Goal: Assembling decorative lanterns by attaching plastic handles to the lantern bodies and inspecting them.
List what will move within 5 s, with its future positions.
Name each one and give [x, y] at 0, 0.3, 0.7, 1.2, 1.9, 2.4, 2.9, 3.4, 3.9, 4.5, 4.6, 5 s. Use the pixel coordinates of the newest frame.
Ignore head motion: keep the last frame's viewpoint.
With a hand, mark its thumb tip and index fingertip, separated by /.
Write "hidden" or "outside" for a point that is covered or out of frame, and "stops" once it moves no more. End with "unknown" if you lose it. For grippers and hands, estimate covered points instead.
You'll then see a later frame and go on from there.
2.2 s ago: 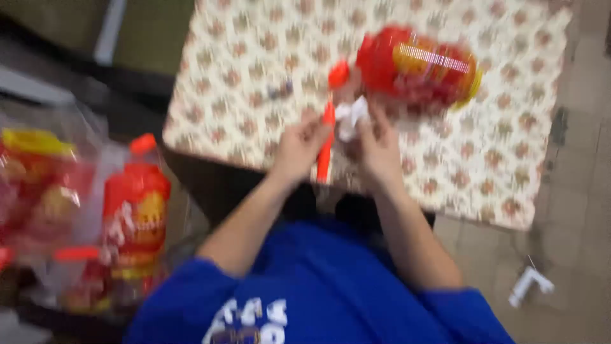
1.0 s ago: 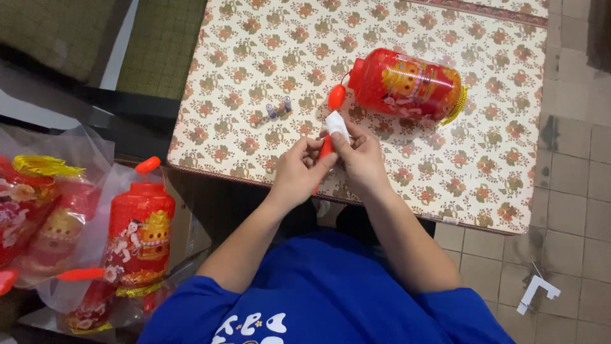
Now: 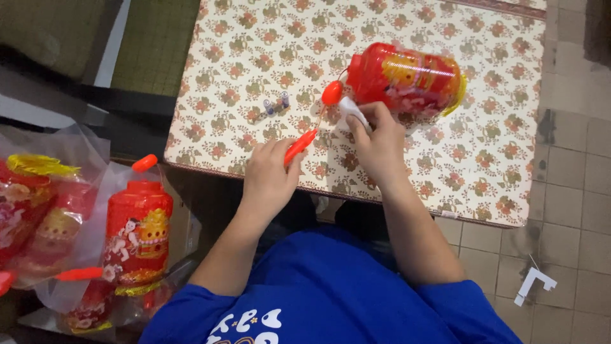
red lantern with yellow tassel: [406, 79] [406, 79] [406, 83] [404, 62] [406, 67] [404, 66] [405, 66] [405, 69] [403, 69] [388, 94] stops
white wiping tissue: [352, 114] [357, 111] [368, 111] [356, 108] [338, 109] [351, 106] [352, 102] [357, 106] [358, 111] [410, 109] [409, 109] [421, 103]
orange-red plastic lantern handle: [299, 146] [270, 161] stops
left hand: [301, 156]/[296, 143] [331, 130]/[326, 104] [328, 115]/[329, 85] [345, 125]/[342, 104] [341, 129]/[343, 109] [341, 122]/[341, 101] [349, 123]/[337, 97] [354, 126]/[347, 105] [353, 128]/[341, 106] [352, 157]/[335, 111] [381, 142]/[348, 71] [384, 139]/[356, 82]
right hand: [345, 116]/[355, 109] [350, 113]/[357, 107] [363, 109]/[370, 102] [354, 108]/[361, 103] [344, 116]/[345, 112] [354, 112]/[354, 100] [355, 113]/[354, 99] [351, 122]/[351, 115] [357, 123]/[356, 115] [415, 114]/[417, 106] [417, 108]/[419, 106] [419, 110]/[428, 101]

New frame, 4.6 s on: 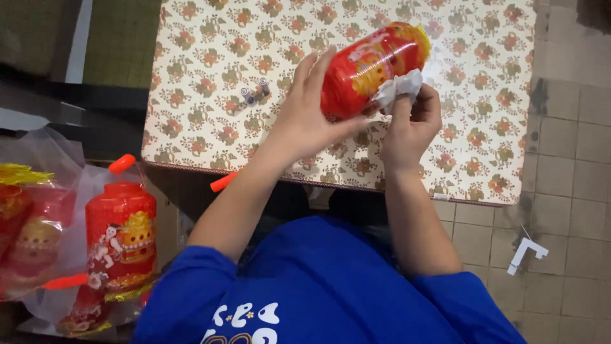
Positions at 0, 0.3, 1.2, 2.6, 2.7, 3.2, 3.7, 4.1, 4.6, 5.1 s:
red lantern with yellow tassel: [370, 71] [371, 74] [323, 124] [293, 164] [298, 167] [297, 189] [302, 194] [309, 200] [310, 204] [308, 206]
white wiping tissue: [397, 90] [409, 83] [381, 94] [294, 217] [314, 200] [334, 167] [311, 188] [332, 151] [338, 162] [333, 173]
orange-red plastic lantern handle: [224, 182] [224, 182] hidden [272, 265] [273, 267] hidden hidden hidden hidden hidden
left hand: [368, 128]/[329, 51] [371, 125]/[339, 64] [330, 177]/[283, 120] [293, 208]/[270, 153] [286, 208]/[271, 152] [301, 230]/[292, 160] [288, 206]/[291, 156] [301, 224]/[292, 157] [297, 221]/[291, 158] [286, 209]/[286, 156]
right hand: [405, 88]/[407, 86] [408, 91]/[417, 81] [395, 98]/[390, 84] [301, 225]/[302, 222] [314, 203]/[321, 198] [323, 206]/[331, 152] [317, 219]/[314, 184] [328, 204]/[338, 148] [326, 207]/[335, 158] [327, 202]/[335, 165]

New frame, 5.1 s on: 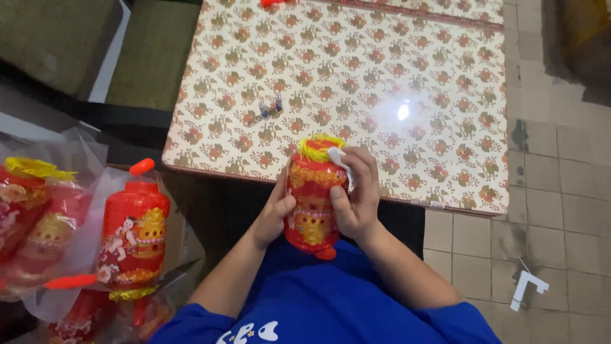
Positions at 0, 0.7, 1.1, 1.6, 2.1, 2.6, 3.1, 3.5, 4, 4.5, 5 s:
red lantern with yellow tassel: [316, 198] [314, 188] [308, 192] [313, 183] [311, 178] [294, 151] [294, 155] [305, 163] [296, 156] [292, 157] [305, 187]
white wiping tissue: [340, 161] [343, 148] hidden hidden hidden [332, 137] [305, 159] [311, 141] [310, 149] [309, 157] [334, 133]
left hand: [297, 197]/[297, 154] [294, 184]/[293, 148] [302, 215]/[300, 152] [322, 223]/[294, 150] [303, 198]/[281, 139] [306, 180]/[258, 126] [269, 166]/[272, 132] [275, 168]/[284, 132] [266, 180]/[271, 131] [301, 178]/[273, 134] [281, 191]/[312, 160]
right hand: [335, 187]/[341, 156] [325, 187]/[343, 147] [307, 206]/[327, 146] [327, 178]/[337, 134] [325, 184]/[323, 139] [298, 201]/[338, 138] [305, 233]/[297, 173] [323, 224]/[309, 145] [324, 201]/[324, 132] [298, 213]/[311, 164] [341, 176]/[344, 135]

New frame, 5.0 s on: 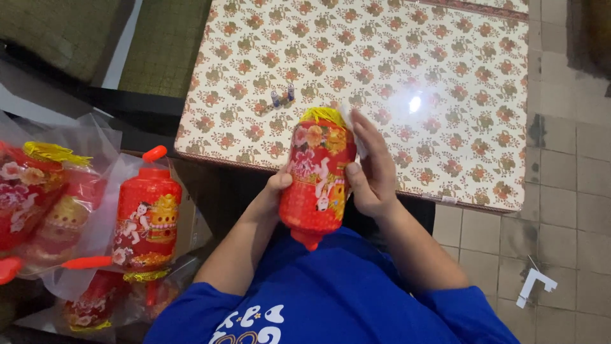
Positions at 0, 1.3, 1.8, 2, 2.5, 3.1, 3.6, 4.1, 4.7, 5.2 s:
red lantern with yellow tassel: [317, 176] [337, 164] [297, 123] [319, 143] [289, 123] [318, 150] [313, 149] [316, 160] [318, 161] [304, 130]
white wiping tissue: [349, 121] hidden [320, 176] [338, 122] [306, 180] [349, 127] [339, 135] [320, 150] [353, 131] [343, 137]
left hand: [293, 179]/[325, 148] [307, 161]/[310, 130] [256, 131]/[305, 114] [283, 143]/[321, 124] [252, 137]/[295, 113] [293, 172]/[316, 133] [283, 168]/[309, 149] [288, 172]/[311, 143] [294, 175]/[312, 137] [308, 167]/[272, 108]
right hand: [356, 166]/[360, 123] [370, 141]/[355, 123] [319, 221]/[316, 172] [341, 152]/[337, 117] [312, 199]/[301, 182] [351, 160]/[354, 104] [337, 168]/[344, 121] [327, 197]/[318, 155] [340, 153]/[348, 113] [323, 182]/[352, 123]

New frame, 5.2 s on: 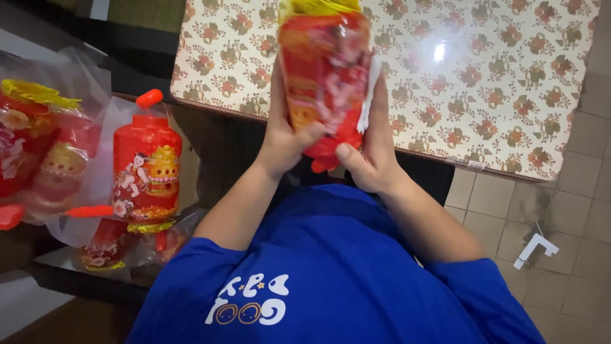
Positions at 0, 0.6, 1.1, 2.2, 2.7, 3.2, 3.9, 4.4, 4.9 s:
red lantern with yellow tassel: [323, 81] [314, 81] [317, 89] [280, 67] [279, 69] [329, 96] [321, 111] [338, 110] [341, 121]
white wiping tissue: [369, 92] [329, 111] [329, 91] [362, 58] [366, 59] [368, 82] [337, 134] [375, 99] [370, 100]
left hand: [325, 126]/[284, 51] [271, 92]/[309, 76] [265, 91]/[305, 79] [282, 91]/[266, 49] [306, 92]/[274, 61] [298, 130]/[319, 83] [303, 104]/[324, 75] [288, 111]/[325, 87] [306, 147]/[329, 97]
right hand: [341, 146]/[382, 75] [337, 160]/[324, 100] [338, 137]/[327, 83] [357, 82]/[340, 107] [358, 80]/[343, 70] [379, 104]/[378, 49] [347, 160]/[332, 130] [369, 124]/[376, 81] [372, 126]/[348, 84]

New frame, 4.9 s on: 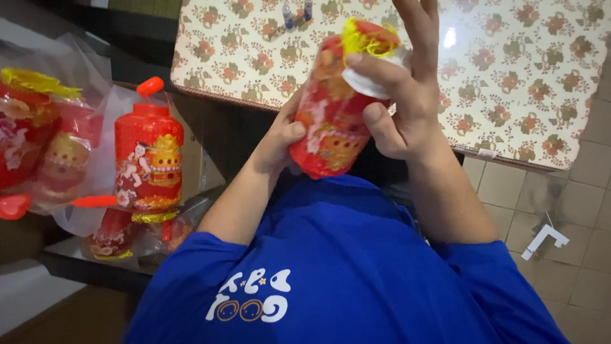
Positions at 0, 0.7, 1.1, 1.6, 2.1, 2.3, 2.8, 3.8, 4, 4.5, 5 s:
red lantern with yellow tassel: [342, 103] [319, 86] [319, 78] [318, 79] [308, 77] [316, 81] [321, 78] [314, 105] [316, 114] [312, 101] [301, 88]
white wiping tissue: [372, 78] [355, 48] [312, 99] [350, 38] [327, 57] [306, 118] [292, 124] [341, 74] [349, 62] [336, 65] [345, 74]
left hand: [305, 131]/[330, 78] [286, 107]/[323, 69] [280, 100]/[321, 69] [277, 87]/[309, 68] [267, 83]/[306, 64] [269, 90]/[305, 75] [281, 143]/[310, 121] [294, 133]/[302, 66] [295, 136]/[304, 74] [289, 130]/[297, 71] [274, 115]/[295, 76]
right hand: [374, 106]/[349, 61] [353, 112]/[354, 45] [328, 154]/[304, 110] [355, 99]/[352, 32] [331, 151]/[358, 35] [327, 181]/[310, 125] [314, 184]/[292, 132] [338, 137]/[338, 72] [351, 118]/[345, 49] [343, 127]/[334, 57] [335, 112]/[345, 55]

